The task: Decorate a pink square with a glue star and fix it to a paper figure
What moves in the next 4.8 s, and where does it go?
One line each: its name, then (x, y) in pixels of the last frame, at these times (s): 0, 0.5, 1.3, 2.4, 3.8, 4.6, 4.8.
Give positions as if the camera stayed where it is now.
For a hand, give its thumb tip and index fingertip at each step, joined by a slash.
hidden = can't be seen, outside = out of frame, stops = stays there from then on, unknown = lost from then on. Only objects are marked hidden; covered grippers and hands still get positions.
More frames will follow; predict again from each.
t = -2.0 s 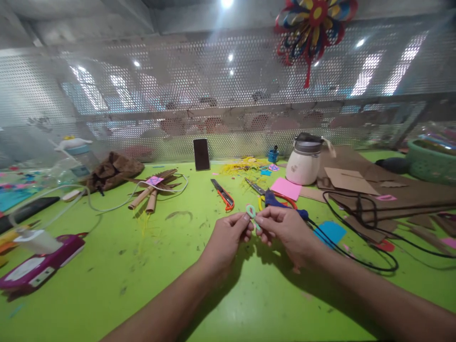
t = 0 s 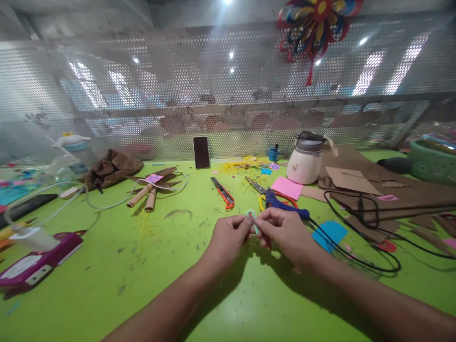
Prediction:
left hand: (257, 218)/(256, 236) (255, 218)/(257, 236) (257, 219)/(258, 230) (257, 222)/(261, 225) (263, 228)/(263, 232) (263, 225)/(260, 230) (262, 225)/(260, 230)
right hand: (252, 220)/(257, 230) (250, 220)/(257, 227) (255, 216)/(262, 221) (257, 221)/(259, 223) (260, 220)/(261, 228) stops

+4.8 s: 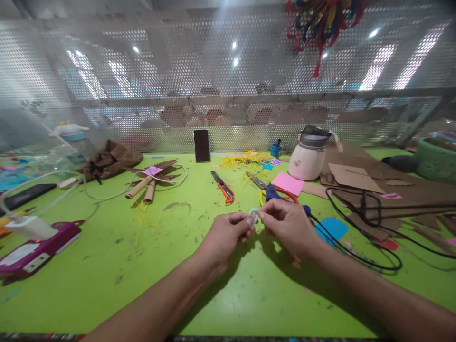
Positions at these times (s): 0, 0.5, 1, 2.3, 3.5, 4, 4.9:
small pale green paper cutout: (254, 216) (256, 217) (256, 218) (262, 216) (248, 204) (245, 206) (251, 216)
left hand: (262, 220)/(259, 225) (263, 223)/(261, 233) (264, 223)/(262, 235) (255, 216)/(261, 225) (252, 207)/(254, 207) (256, 209)/(262, 214) (255, 219)/(261, 222)
right hand: (258, 214)/(261, 221) (261, 216)/(264, 224) (262, 216)/(265, 225) (262, 206)/(265, 212) (254, 209)/(254, 220) (252, 213)/(250, 222) (261, 207)/(262, 213)

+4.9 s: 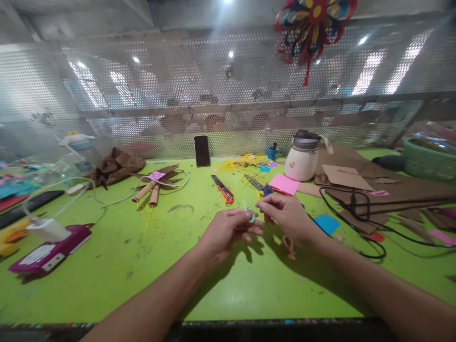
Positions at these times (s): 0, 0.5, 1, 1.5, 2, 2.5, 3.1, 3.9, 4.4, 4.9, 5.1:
small pale green paper cutout: (249, 214) (243, 209) (242, 207) (240, 208) (243, 210) (246, 217) (244, 214) (245, 214) (244, 210) (250, 217) (251, 218)
blue glue gun: (269, 192) (269, 192) (276, 200) (271, 197) (294, 181) (293, 183) stops
red and yellow scissors: (260, 188) (260, 188) (260, 188) (260, 188) (260, 188) (260, 188) (259, 193) (293, 181) (289, 225) (292, 233) (292, 236)
left hand: (253, 216)/(258, 218) (248, 210)/(251, 215) (246, 208)/(248, 214) (248, 208)/(249, 215) (249, 210)/(249, 218) (253, 214)/(252, 222) (251, 214)/(250, 221) (249, 213)/(249, 220) (252, 217)/(252, 222) (253, 227)/(258, 228) (254, 228)/(259, 228)
right hand: (258, 205)/(259, 211) (291, 173)/(293, 180) (283, 199)/(289, 203) (285, 207)/(282, 201) (311, 183)/(305, 181) unknown

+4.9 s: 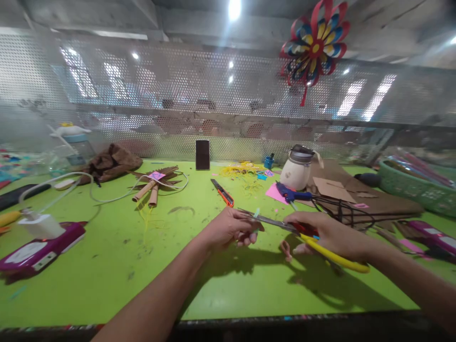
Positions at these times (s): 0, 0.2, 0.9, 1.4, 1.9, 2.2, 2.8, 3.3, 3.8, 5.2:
red and yellow scissors: (299, 233) (299, 236) (301, 238) (302, 239) (301, 243) (304, 234) (275, 211) (266, 207) stops
left hand: (258, 230)/(263, 230) (259, 230)/(263, 231) (261, 231)/(265, 232) (262, 231)/(266, 234) (263, 232)/(264, 233) (263, 229)/(263, 233) (261, 221)/(259, 225) (258, 218)/(255, 222) (255, 222)/(255, 229) (258, 220)/(258, 226)
right hand: (295, 251)/(288, 234) (297, 254)/(287, 238) (297, 253)/(289, 244) (297, 255)/(288, 247) (290, 255)/(285, 252) (291, 239)/(290, 239) (276, 212)/(273, 206) (258, 216)/(260, 222) (261, 219)/(260, 223) (254, 216)/(256, 223)

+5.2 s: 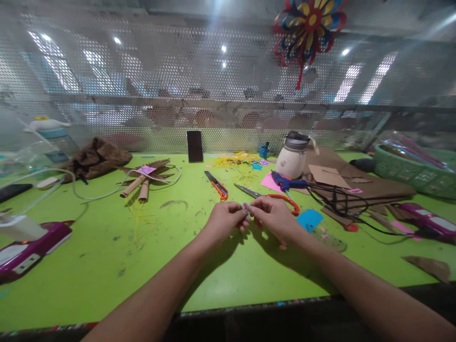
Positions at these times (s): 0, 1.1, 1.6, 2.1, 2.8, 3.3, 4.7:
small pale green paper cutout: (247, 209) (257, 202) (249, 207) (250, 212) stops
left hand: (251, 211)/(251, 217) (243, 210)/(242, 212) (237, 200)/(238, 197) (249, 215)/(248, 225) (254, 216)/(253, 219) (253, 218)/(250, 222) (254, 212)/(252, 214)
right hand: (247, 208)/(249, 214) (257, 198)/(260, 199) (253, 210)/(250, 212) (255, 213)/(246, 209) (254, 211)/(256, 213) stops

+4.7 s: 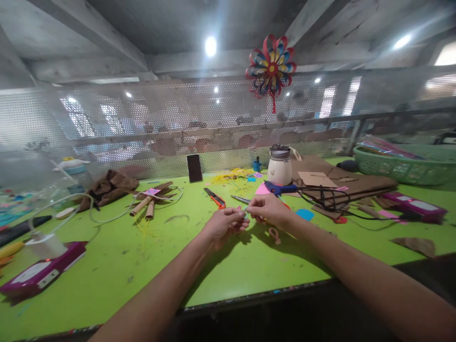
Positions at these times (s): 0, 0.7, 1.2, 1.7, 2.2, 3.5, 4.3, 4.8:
left hand: (246, 213)/(245, 215) (242, 213)/(245, 215) (241, 209)/(243, 210) (249, 215)/(250, 216) (250, 215)/(251, 216) (251, 218)/(250, 218) (251, 221)/(248, 230) (249, 221)/(247, 229)
right hand: (246, 211)/(251, 214) (248, 210)/(251, 213) (248, 203)/(247, 205) (250, 213)/(247, 210) (250, 213)/(249, 212) (249, 213)/(247, 211) (240, 214)/(244, 217) (242, 216)/(244, 220)

